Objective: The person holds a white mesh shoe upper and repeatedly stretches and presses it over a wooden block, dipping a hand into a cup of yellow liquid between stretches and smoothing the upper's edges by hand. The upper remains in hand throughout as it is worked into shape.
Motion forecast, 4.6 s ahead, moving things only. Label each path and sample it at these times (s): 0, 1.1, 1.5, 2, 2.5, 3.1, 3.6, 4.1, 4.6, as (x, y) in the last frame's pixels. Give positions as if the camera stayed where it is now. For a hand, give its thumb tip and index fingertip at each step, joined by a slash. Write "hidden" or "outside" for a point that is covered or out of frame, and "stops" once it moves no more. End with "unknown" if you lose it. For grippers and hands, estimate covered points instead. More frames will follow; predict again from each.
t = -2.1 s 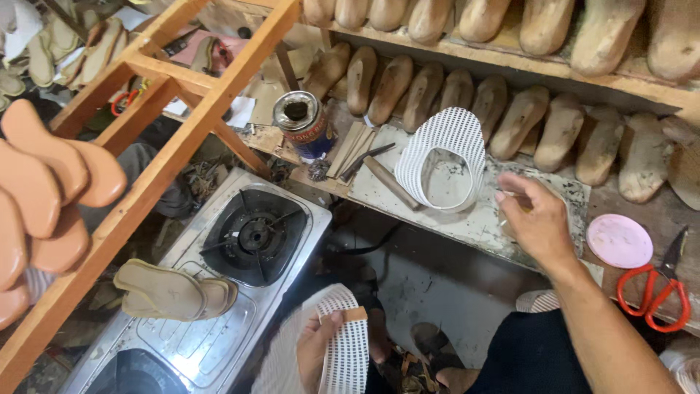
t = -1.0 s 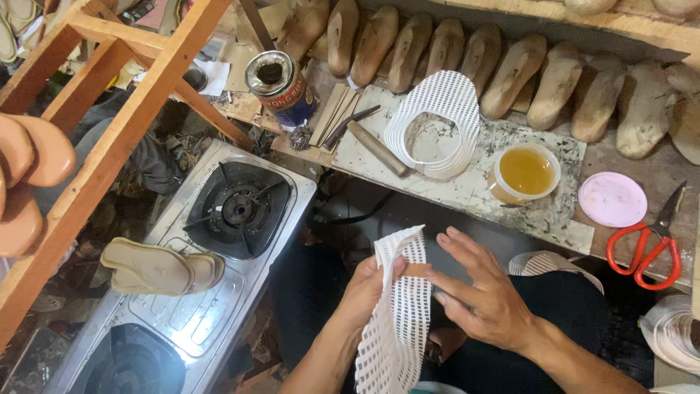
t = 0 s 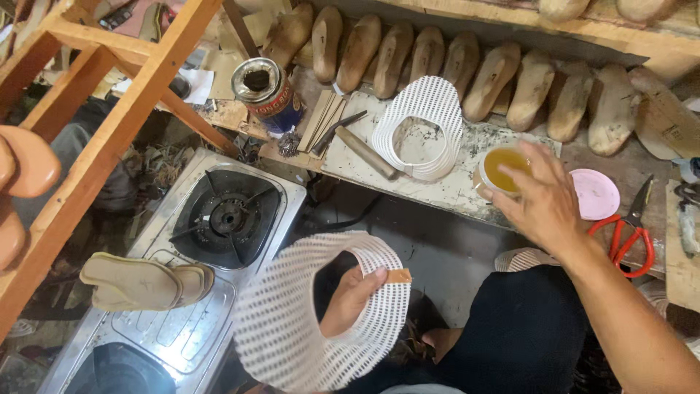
white mesh shoe upper with brown heel tab: (312, 312) (391, 323) (403, 317) (351, 313) (384, 313) (396, 314) (399, 312) (378, 314) (390, 319)
left hand: (381, 269)/(395, 273) (403, 263)/(416, 267) (397, 259)/(407, 252) (355, 253)/(369, 252) (389, 251)/(398, 247) (400, 259)/(408, 245) (389, 252)/(402, 241) (375, 247)/(395, 246) (394, 252)/(411, 249)
right hand: (485, 196)/(496, 169) (454, 285)/(431, 276) (451, 282)/(425, 275) (486, 191)/(503, 162) (447, 277)/(440, 251) (445, 280)/(422, 265) (428, 287)/(426, 243) (493, 195)/(505, 172) (438, 279)/(418, 257)

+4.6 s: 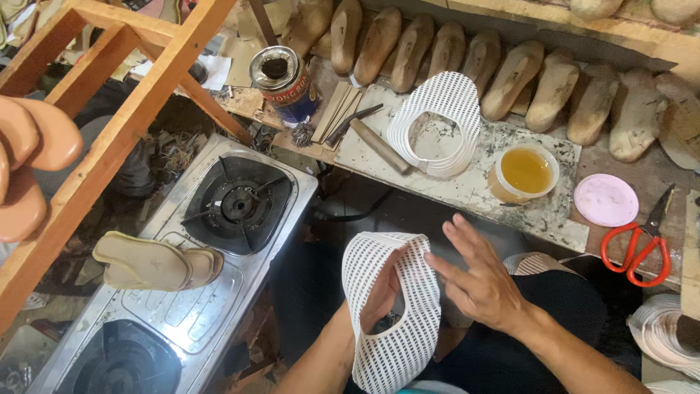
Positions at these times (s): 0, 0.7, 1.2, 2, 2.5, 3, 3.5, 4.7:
white mesh shoe upper with brown heel tab: (395, 314) (401, 311) (397, 317) (396, 306) (365, 298) (379, 301) stops
left hand: (402, 248)/(419, 246) (405, 248)/(423, 248) (406, 259)/(424, 256) (402, 258)/(418, 263) (390, 262)/(403, 266) (409, 270)/(426, 276) (404, 263)/(419, 267) (389, 273)/(408, 274)
right hand: (446, 277)/(427, 254) (441, 281)/(438, 248) (450, 275)/(427, 252) (444, 281)/(440, 242) (510, 201)/(523, 183) (442, 293)/(426, 273) (455, 296)/(433, 282) (515, 204)/(525, 194)

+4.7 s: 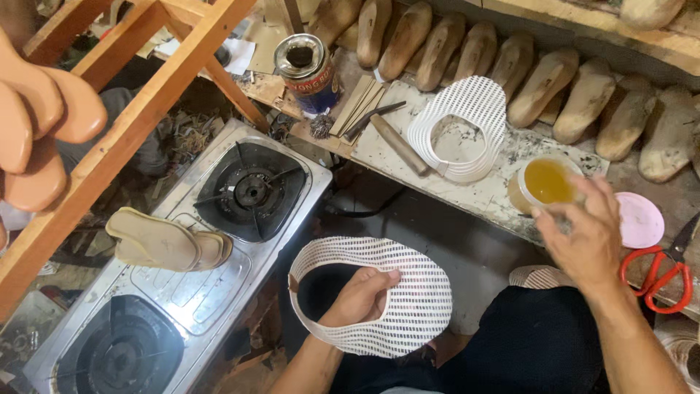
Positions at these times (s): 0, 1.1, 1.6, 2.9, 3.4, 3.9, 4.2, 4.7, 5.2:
white mesh shoe upper with brown heel tab: (383, 298) (385, 321) (388, 303) (380, 308) (369, 315) (378, 317) (385, 329) (388, 330) (385, 322)
left hand: (396, 273)/(415, 276) (414, 314)/(433, 310) (415, 294)/(431, 289) (408, 303)/(425, 297) (387, 270)/(405, 276) (398, 282)/(418, 265) (407, 299)/(432, 279) (412, 305)/(435, 285) (404, 290)/(426, 272)
right hand: (532, 215)/(543, 206) (455, 288)/(432, 281) (450, 300)/(444, 265) (460, 296)/(435, 277) (521, 210)/(540, 182) (475, 284)/(472, 257) (456, 290)/(444, 268) (462, 283)/(438, 266) (466, 284)/(446, 263)

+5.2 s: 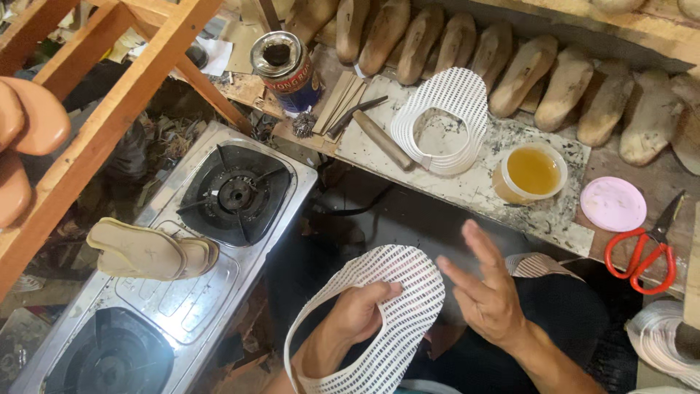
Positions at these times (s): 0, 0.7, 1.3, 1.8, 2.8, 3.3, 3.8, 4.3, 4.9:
white mesh shoe upper with brown heel tab: (377, 320) (379, 296) (397, 302) (394, 306) (390, 289) (395, 289) (389, 289) (398, 295) (397, 293)
left hand: (395, 286)/(416, 267) (374, 254)/(389, 252) (399, 276)/(417, 254) (400, 281)/(417, 259) (396, 262)/(406, 260) (400, 263)/(413, 257) (396, 262)/(410, 256) (409, 280)/(429, 269) (407, 274)/(422, 257)
right hand: (457, 276)/(436, 257) (513, 196)/(529, 174) (441, 269)/(429, 246) (458, 265)/(435, 243) (500, 198)/(521, 173) (505, 195)/(536, 155) (509, 201)/(521, 194) (438, 284)/(431, 253) (454, 285)/(436, 268)

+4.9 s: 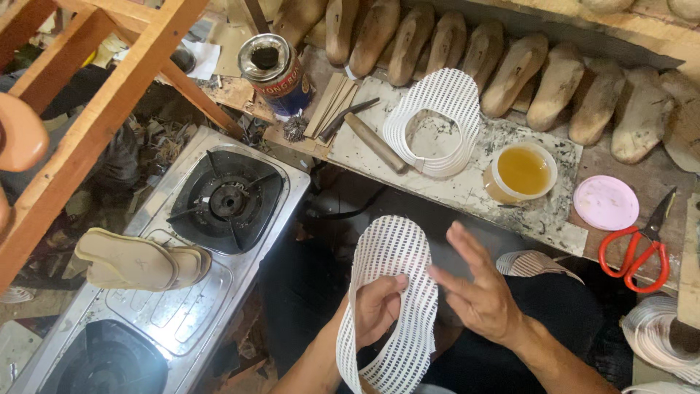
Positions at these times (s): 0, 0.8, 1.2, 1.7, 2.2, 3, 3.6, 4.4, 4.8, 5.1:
white mesh shoe upper with brown heel tab: (393, 298) (387, 299) (381, 294) (391, 297) (381, 284) (363, 272) (382, 277) (366, 263) (347, 285) (362, 257)
left hand: (403, 278)/(417, 260) (403, 273)/(408, 270) (390, 262)/(397, 258) (402, 265)/(416, 267) (387, 251)/(397, 247) (389, 270)/(401, 279) (411, 279)/(427, 277) (395, 258)/(407, 260) (402, 277)/(409, 282) (389, 273)/(396, 273)
right hand: (450, 287)/(431, 271) (475, 217)/(485, 189) (503, 209)/(513, 205) (447, 290)/(426, 270) (440, 302)/(426, 281) (505, 199)/(517, 190) (437, 286)/(426, 262) (442, 301)/(425, 289) (445, 272)/(452, 233) (496, 192)/(518, 166)

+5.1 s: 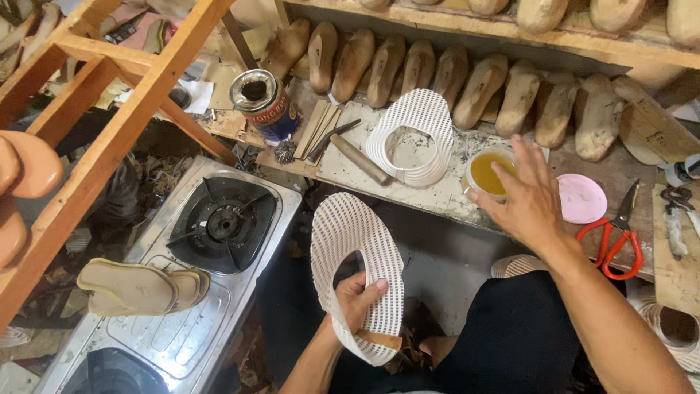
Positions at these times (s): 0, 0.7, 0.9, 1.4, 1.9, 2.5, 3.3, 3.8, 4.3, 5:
white mesh shoe upper with brown heel tab: (357, 269) (358, 272) (359, 276) (360, 274) (327, 269) (363, 283) (381, 299) (377, 296) (320, 292) (344, 274)
left hand: (383, 284)/(391, 283) (398, 274)/(408, 272) (399, 277)/(409, 275) (379, 268)/(383, 261) (367, 277)/(375, 282) (393, 274)/(400, 276) (399, 279)/(408, 275) (404, 282)/(411, 280) (384, 272)/(402, 273) (408, 279)/(421, 273)
right hand: (477, 197)/(494, 172) (429, 309)/(416, 280) (433, 307)/(417, 289) (450, 289)/(432, 274) (462, 232)/(467, 225) (436, 312)/(408, 297) (436, 303)/(414, 304) (432, 314)/(412, 317) (417, 356)/(434, 293) (409, 357)/(460, 311)

